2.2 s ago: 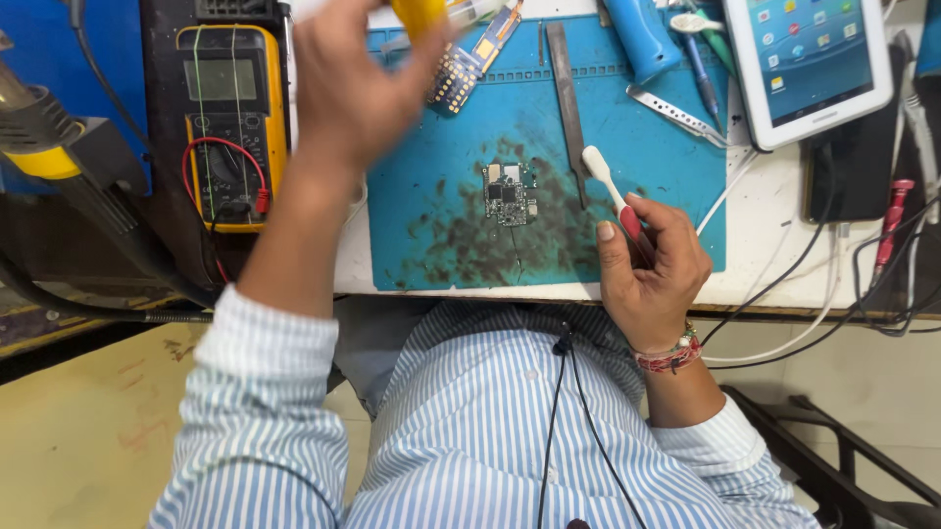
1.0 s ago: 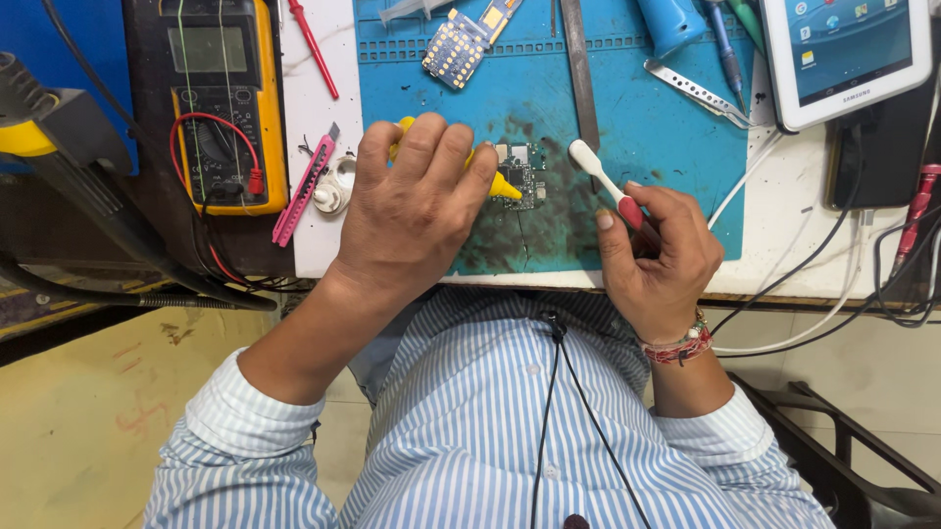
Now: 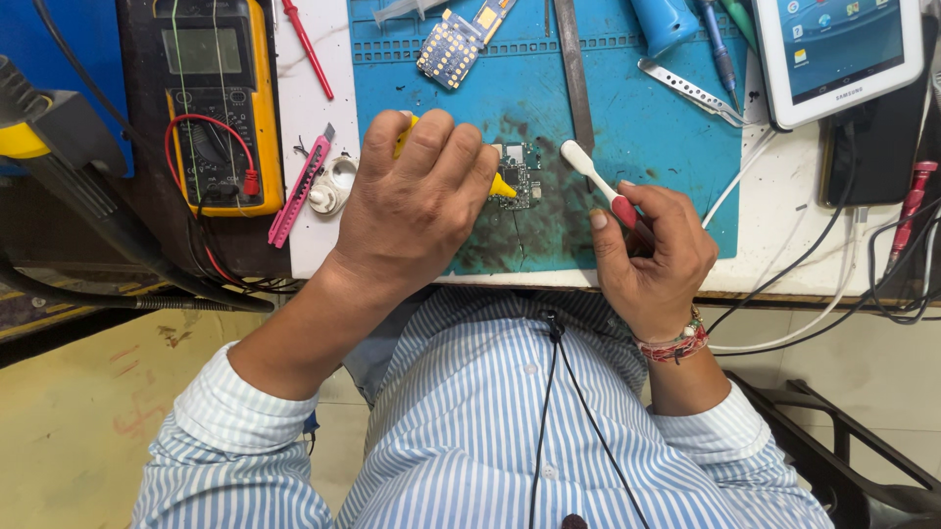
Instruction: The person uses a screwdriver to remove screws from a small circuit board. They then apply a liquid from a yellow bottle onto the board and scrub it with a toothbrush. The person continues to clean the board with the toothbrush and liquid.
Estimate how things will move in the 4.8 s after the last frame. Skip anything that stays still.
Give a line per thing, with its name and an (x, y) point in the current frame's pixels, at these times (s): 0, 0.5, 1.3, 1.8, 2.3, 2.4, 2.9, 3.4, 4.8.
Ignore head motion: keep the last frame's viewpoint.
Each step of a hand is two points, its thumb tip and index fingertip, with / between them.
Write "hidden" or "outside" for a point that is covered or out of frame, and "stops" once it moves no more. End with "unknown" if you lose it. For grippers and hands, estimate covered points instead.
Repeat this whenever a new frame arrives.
yellow squeeze bottle: (444, 157) (442, 161) (446, 158) outside hidden hidden hidden hidden hidden
red and white toothbrush: (622, 207) (621, 210) (620, 207) (621, 206) (633, 199) (629, 202) (597, 208) (581, 208) (601, 196)
left hand: (471, 170)/(474, 148) (468, 171)/(468, 150) (469, 170)/(482, 138) (426, 2)/outside (399, 15)/outside (446, 112)/(439, 71) (493, 230)/(499, 176) (493, 228)/(499, 174) (482, 226)/(496, 172)
right hand: (600, 208)/(624, 189) (599, 207)/(622, 191) (600, 206)/(624, 189) (604, 205)/(623, 187) (623, 202)/(633, 176) (620, 203)/(627, 189) (575, 207)/(606, 204) (570, 208)/(609, 204) (571, 202)/(609, 195)

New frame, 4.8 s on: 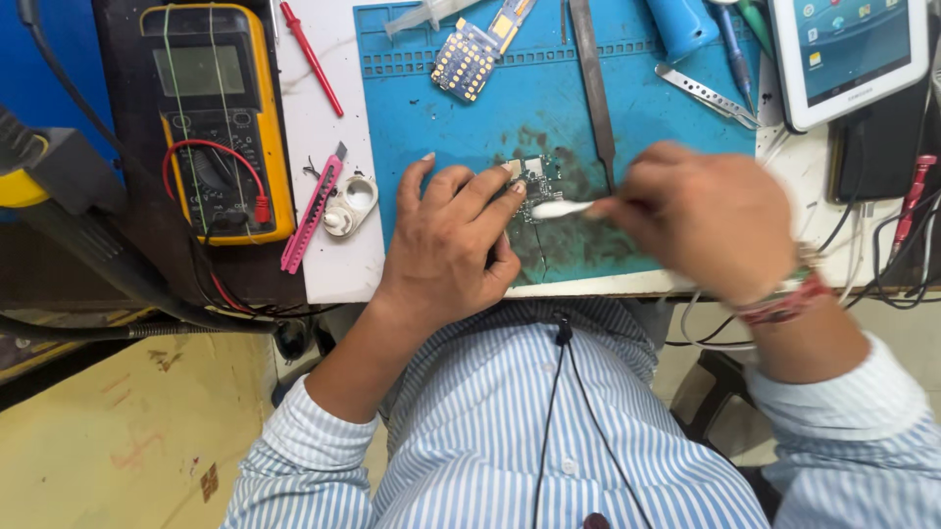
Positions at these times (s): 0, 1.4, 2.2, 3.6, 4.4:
red and white toothbrush: (620, 207) (681, 186) (629, 200) (628, 203) (612, 227)
small green circuit board: (535, 187) (532, 209) (523, 209) (523, 209) (515, 213)
flat metal file: (594, 85) (617, 78) stops
left hand: (502, 242)/(514, 188) (512, 248)/(532, 175) (509, 231)/(529, 188) (508, 235)/(526, 190) (506, 241)/(522, 194)
right hand: (591, 214)/(629, 206) (626, 169)/(631, 163) (578, 224)/(548, 209) (569, 222)/(543, 208) (549, 231)/(525, 219)

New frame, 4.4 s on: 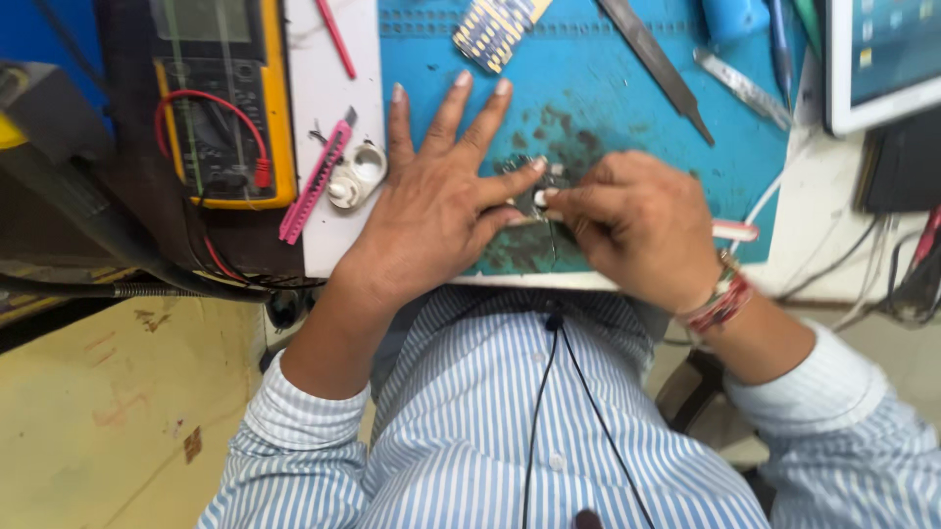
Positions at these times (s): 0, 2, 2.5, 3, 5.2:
yellow squeeze bottle: hidden outside (474, 146) (477, 153) hidden
red and white toothbrush: (635, 213) (683, 207) stops
left hand: (520, 220)/(542, 171) (466, 41)/outside (464, 147)/(474, 113) (463, 151)/(474, 125) (474, 36)/outside
right hand: (567, 212)/(544, 197) (620, 166)/(636, 152) stops

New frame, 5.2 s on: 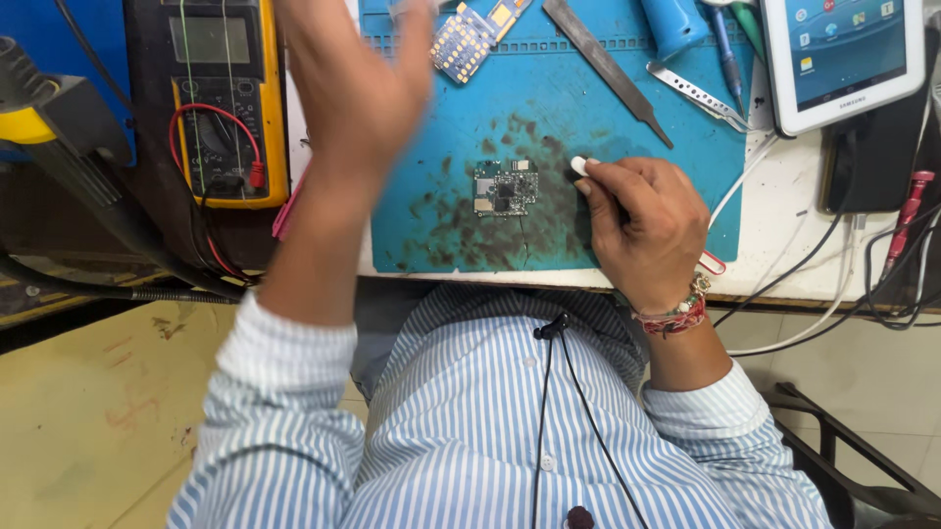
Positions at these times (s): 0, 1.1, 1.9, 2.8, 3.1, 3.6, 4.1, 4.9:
red and white toothbrush: (641, 213) (591, 215) (580, 217) (605, 207) (589, 238) (601, 216) (609, 211) (631, 191)
left hand: (443, 64)/(394, 4) (489, 230)/(499, 185) (483, 234)/(495, 184) (482, 238)/(497, 185) (481, 238)/(496, 185) (482, 242)/(498, 187) (483, 247)/(498, 192) (495, 214)/(488, 149)
right hand: (582, 184)/(591, 168) (543, 209)/(524, 190) (529, 223)/(510, 203) (552, 212)/(530, 191) (557, 224)/(529, 202) (551, 215)/(531, 194) (548, 213)/(531, 196) (577, 193)/(560, 174)

